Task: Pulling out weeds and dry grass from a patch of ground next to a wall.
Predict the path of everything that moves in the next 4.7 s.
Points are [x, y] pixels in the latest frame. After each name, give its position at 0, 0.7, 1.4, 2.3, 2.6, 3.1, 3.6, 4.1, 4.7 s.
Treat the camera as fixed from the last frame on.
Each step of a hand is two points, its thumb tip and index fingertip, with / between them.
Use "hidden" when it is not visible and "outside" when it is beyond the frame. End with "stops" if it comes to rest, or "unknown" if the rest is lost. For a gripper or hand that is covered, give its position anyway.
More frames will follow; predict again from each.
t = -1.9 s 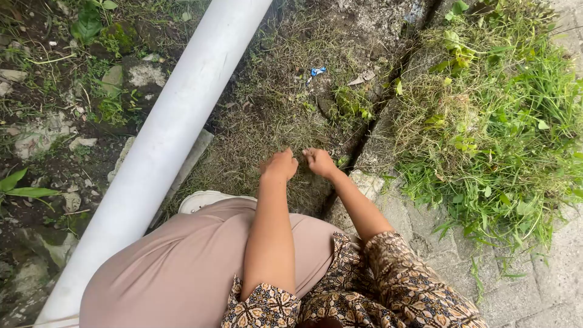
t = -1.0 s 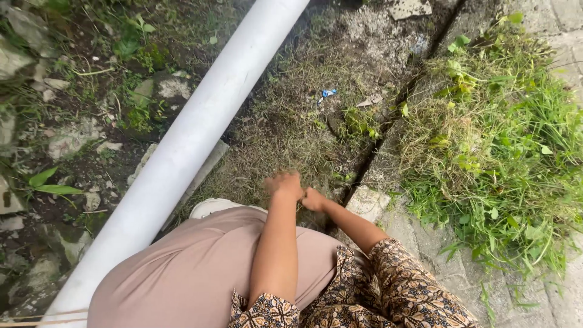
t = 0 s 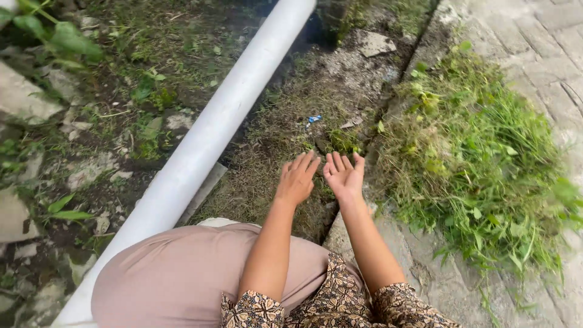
left hand: [308, 180]/[317, 159] [26, 275]/outside [54, 300]/[41, 294] [82, 264]/[71, 256] [90, 252]/[78, 244] [86, 250]/[74, 242] [70, 229]/[58, 223] [65, 231]/[56, 225] [72, 229]/[61, 220]
right hand: [357, 155]/[344, 154] outside [51, 283]/[17, 293] [121, 218]/[114, 229] [92, 201]/[74, 201] [103, 192]/[99, 196] [59, 202]/[29, 204] [94, 208]/[89, 216] [60, 164]/[41, 170]

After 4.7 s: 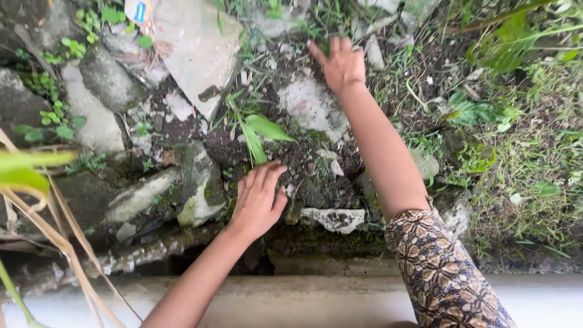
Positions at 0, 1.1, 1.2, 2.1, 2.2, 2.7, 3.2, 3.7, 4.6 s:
bunch of green grass weeds: hidden [331, 37] [331, 37] [331, 37] [338, 36] [348, 77] [313, 87] [259, 74] [277, 65]
left hand: [280, 192]/[282, 166] [285, 88]/[293, 59] [282, 82]/[292, 56] [289, 79]/[286, 75] [299, 77]/[296, 74] [295, 79]/[307, 49] [311, 104]/[318, 92] [272, 75]/[276, 83] [301, 62]/[309, 74]
right hand: [335, 61]/[312, 38] [353, 93]/[347, 103] [352, 92]/[344, 104] [340, 62]/[349, 43] [337, 62]/[339, 41] [352, 84]/[346, 83] [310, 105]/[311, 102] [316, 64]/[300, 43] [344, 17]/outside

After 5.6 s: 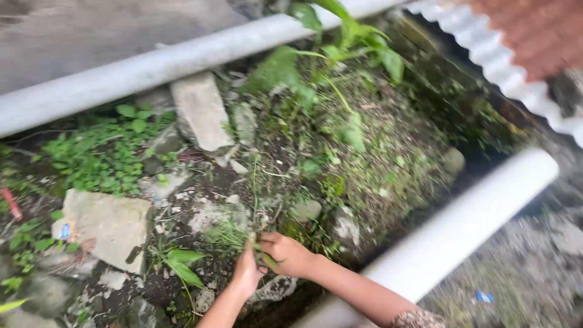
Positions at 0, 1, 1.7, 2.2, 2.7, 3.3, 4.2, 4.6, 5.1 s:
bunch of green grass weeds: [237, 239] [253, 250] [233, 257] [231, 259] [233, 261] [227, 263] [212, 283] [206, 278] [350, 252]
left hand: [248, 240]/[262, 245] [261, 253]/[267, 249] [245, 265]/[247, 274] [244, 264]/[246, 276] [246, 268]/[247, 278] [240, 268]/[241, 284] [223, 285]/[226, 299] [217, 280]/[219, 292] [351, 276]/[344, 260]
right hand: [264, 257]/[263, 250] [278, 304]/[275, 250] [317, 238]/[308, 236] [307, 221]/[307, 219] [305, 206]/[304, 207] [290, 200]/[284, 197] [285, 188]/[287, 196] [262, 217]/[267, 228] [374, 270]/[352, 264]

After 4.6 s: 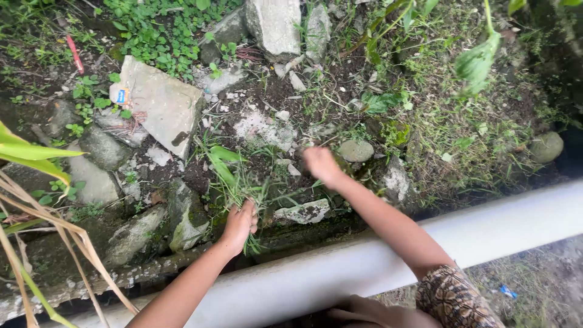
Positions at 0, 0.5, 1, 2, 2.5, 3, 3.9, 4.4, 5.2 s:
bunch of green grass weeds: [242, 195] [410, 221] outside hidden hidden hidden hidden hidden hidden
left hand: [252, 200]/[252, 211] [401, 246]/[397, 227] outside outside outside outside outside outside outside
right hand: [308, 152]/[310, 165] [436, 252]/[408, 235] outside outside outside outside outside outside outside

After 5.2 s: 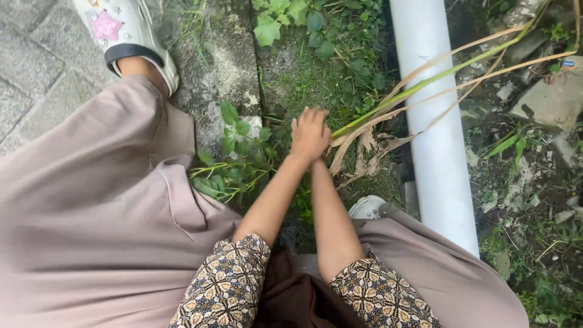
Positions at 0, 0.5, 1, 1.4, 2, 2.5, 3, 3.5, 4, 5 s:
bunch of long dry brown leaves: [363, 155] [363, 155] [363, 155] [363, 155] [363, 155] [363, 155] [372, 167] [343, 144] [475, 126] [504, 122]
left hand: [325, 128]/[324, 111] [310, 168]/[312, 152] [304, 189]/[298, 186] [324, 159]/[322, 167] [300, 133]/[300, 134] [310, 152]/[313, 155] [314, 156]/[315, 158] [329, 155]/[337, 164] [479, 141]/[493, 121] [507, 114]/[493, 100]
right hand: [296, 128]/[289, 128] [305, 193]/[334, 181] [311, 197]/[319, 196] [325, 164]/[322, 165] [323, 194]/[320, 184] [342, 183]/[376, 165] [364, 192]/[362, 191] [321, 170]/[323, 169] [445, 167]/[532, 142] [493, 136]/[534, 103]

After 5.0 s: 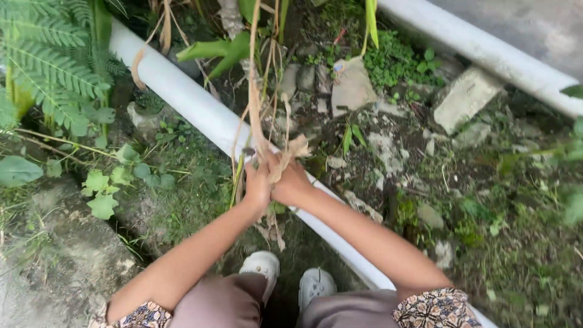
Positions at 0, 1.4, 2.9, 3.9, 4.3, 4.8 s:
bunch of long dry brown leaves: [278, 162] [132, 256] [223, 232] [284, 192] [282, 202] [178, 270]
left hand: [268, 161]/[262, 154] [133, 243]/[122, 237] [236, 202]/[241, 198] [280, 148]/[285, 151] [272, 160]/[277, 164] [176, 187]/[184, 187]
right hand: [265, 183]/[269, 148] [210, 119]/[205, 132] [274, 166]/[269, 173] [293, 165]/[286, 163] [280, 181]/[275, 177] [214, 219]/[204, 203]

